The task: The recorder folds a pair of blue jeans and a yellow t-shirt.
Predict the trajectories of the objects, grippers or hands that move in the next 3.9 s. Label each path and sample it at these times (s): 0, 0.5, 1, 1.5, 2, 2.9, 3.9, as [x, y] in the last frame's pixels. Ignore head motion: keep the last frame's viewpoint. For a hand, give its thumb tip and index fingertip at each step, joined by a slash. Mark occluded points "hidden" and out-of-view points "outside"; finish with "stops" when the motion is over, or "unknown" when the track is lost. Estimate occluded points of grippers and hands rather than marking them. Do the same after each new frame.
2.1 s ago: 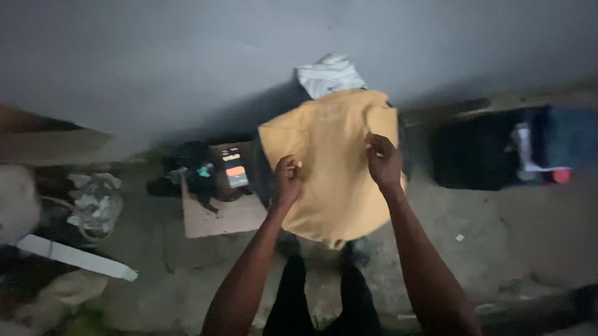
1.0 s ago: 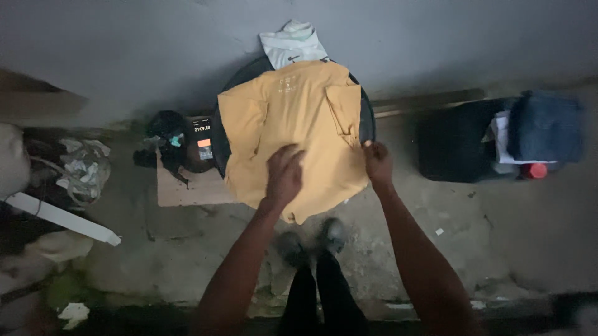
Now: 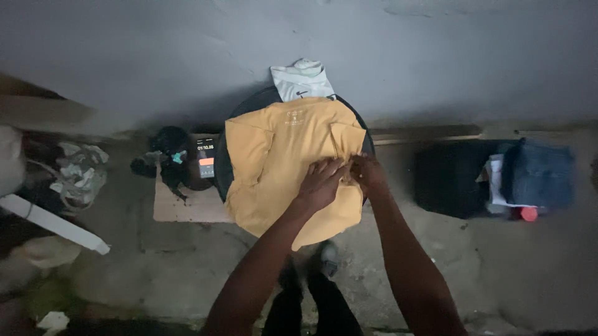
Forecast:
yellow t-shirt: [292, 168] [270, 170] [281, 182] [273, 187] [272, 187] [273, 178] [265, 181]
left hand: [333, 181]/[344, 167] [300, 158]/[302, 148] [240, 145]/[248, 145] [225, 137]/[232, 131] [230, 142]/[230, 130] [272, 194]/[275, 192] [245, 194]/[248, 188]
right hand: [354, 165]/[352, 161] [313, 136]/[316, 129] [228, 161]/[226, 150] [253, 143]/[259, 132] [279, 119]/[282, 118] [321, 195]/[326, 187] [231, 249]/[235, 236]

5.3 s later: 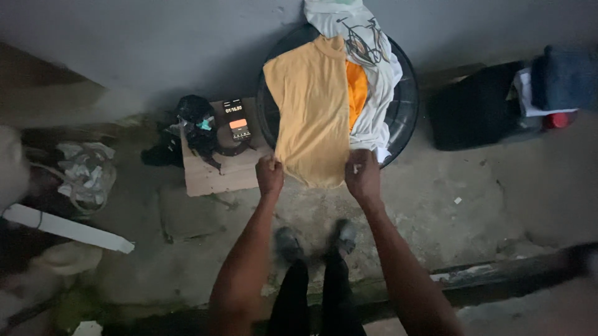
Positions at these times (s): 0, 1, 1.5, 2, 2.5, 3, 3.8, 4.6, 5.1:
yellow t-shirt: [311, 112] [316, 101] [304, 125] [316, 132] [344, 155] [362, 141] [343, 79] [337, 101] [327, 84]
left hand: [278, 161]/[274, 163] [288, 117]/[285, 116] [279, 101]/[282, 100] [285, 122]/[291, 112] [309, 145]/[311, 130] [325, 140]/[320, 123] [297, 34]/[296, 38] [287, 66]/[284, 64] [315, 146]/[309, 143]
right hand: [349, 161]/[355, 155] [349, 109]/[356, 102] [324, 82]/[323, 80] [348, 110]/[340, 100] [385, 131]/[377, 122] [410, 114]/[403, 108] outside [369, 43]/[376, 41] [368, 129]/[366, 137]

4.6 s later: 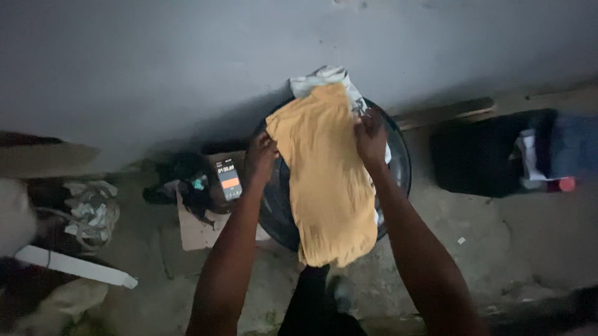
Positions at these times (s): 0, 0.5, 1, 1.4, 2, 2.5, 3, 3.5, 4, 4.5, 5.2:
yellow t-shirt: [327, 173] [316, 158] [322, 185] [322, 184] [321, 182] [326, 187] [334, 203] [328, 191] [324, 177] [321, 178] [317, 177]
left hand: [276, 138]/[274, 132] [306, 219]/[301, 211] [300, 245]/[295, 252] [292, 250]/[290, 259] [307, 253]/[301, 245] [304, 258]/[303, 249] [323, 279]/[310, 261] [306, 254]/[305, 235] [306, 237]/[293, 225] [298, 230]/[300, 231] [296, 226]/[294, 226]
right hand: [357, 120]/[365, 114] [359, 204]/[357, 209] [364, 252]/[361, 240] [377, 229]/[375, 240] [354, 257]/[350, 243] [369, 265]/[358, 261] [376, 274]/[380, 268] [387, 252]/[379, 242] [368, 223]/[368, 230] [363, 226]/[369, 223] [366, 222]/[371, 221]

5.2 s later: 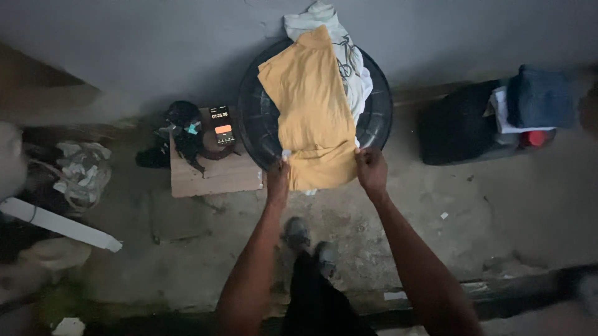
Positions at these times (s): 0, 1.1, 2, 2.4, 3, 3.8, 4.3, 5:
left hand: [289, 162]/[288, 165] [309, 189]/[304, 164] [296, 164]/[294, 151] [282, 125]/[278, 119] [283, 136]/[279, 135] [301, 156]/[295, 133] [290, 151]/[288, 135] [273, 100]/[272, 95]
right hand: [356, 149]/[362, 154] [340, 183]/[336, 157] [352, 143]/[350, 137] [346, 98]/[350, 90] [344, 116]/[352, 102] [334, 152]/[329, 124] [347, 140]/[340, 133] [326, 72]/[334, 69]

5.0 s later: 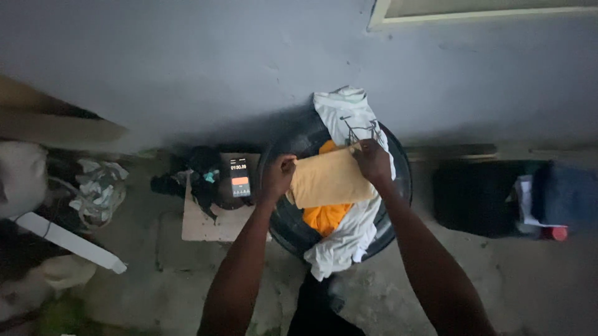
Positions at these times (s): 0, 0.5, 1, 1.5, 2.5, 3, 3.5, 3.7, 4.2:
yellow t-shirt: [329, 179] [331, 176] [324, 176] [333, 163] [347, 254] [416, 259] [546, 290] [583, 282] outside
left hand: [296, 165]/[295, 159] [310, 180]/[309, 170] [341, 206]/[333, 175] [309, 183]/[329, 167] [314, 245]/[327, 224] [388, 247]/[384, 232] [515, 264]/[508, 257] [559, 261]/[547, 254] [592, 219]/[578, 210]
right hand: [352, 150]/[359, 146] [363, 163]/[369, 163] [348, 176]/[348, 175] [331, 196]/[333, 171] [381, 251]/[374, 229] [459, 273]/[458, 255] outside/[597, 302] outside outside

